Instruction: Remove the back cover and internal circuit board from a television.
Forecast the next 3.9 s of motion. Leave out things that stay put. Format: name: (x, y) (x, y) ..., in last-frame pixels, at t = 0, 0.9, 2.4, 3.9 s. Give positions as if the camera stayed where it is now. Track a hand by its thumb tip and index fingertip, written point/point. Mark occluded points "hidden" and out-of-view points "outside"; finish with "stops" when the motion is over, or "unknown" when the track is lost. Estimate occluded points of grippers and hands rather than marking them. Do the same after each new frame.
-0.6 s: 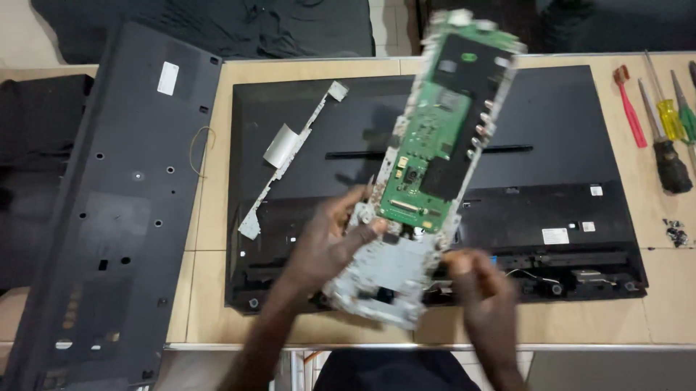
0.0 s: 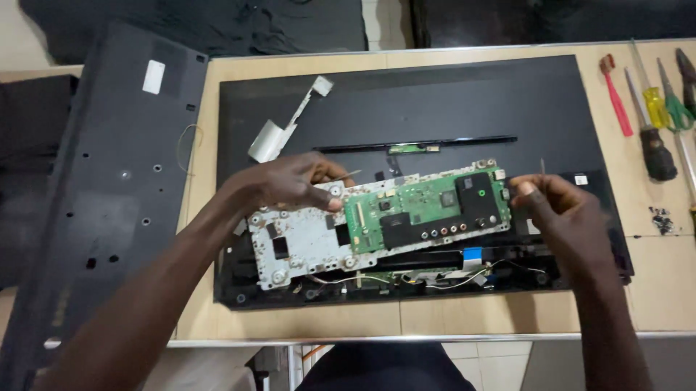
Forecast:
green circuit board on metal bracket: (381, 220) (405, 182) (417, 246) (363, 215)
thin metal tool: (346, 175) (354, 204) (263, 219) hidden
left hand: (346, 206)/(345, 211) (404, 219)/(391, 210) (287, 226)/(293, 233) (245, 224)/(261, 238)
right hand: (526, 185)/(512, 187) (454, 212)/(443, 206) (465, 225)/(441, 208) (418, 181)/(403, 167)

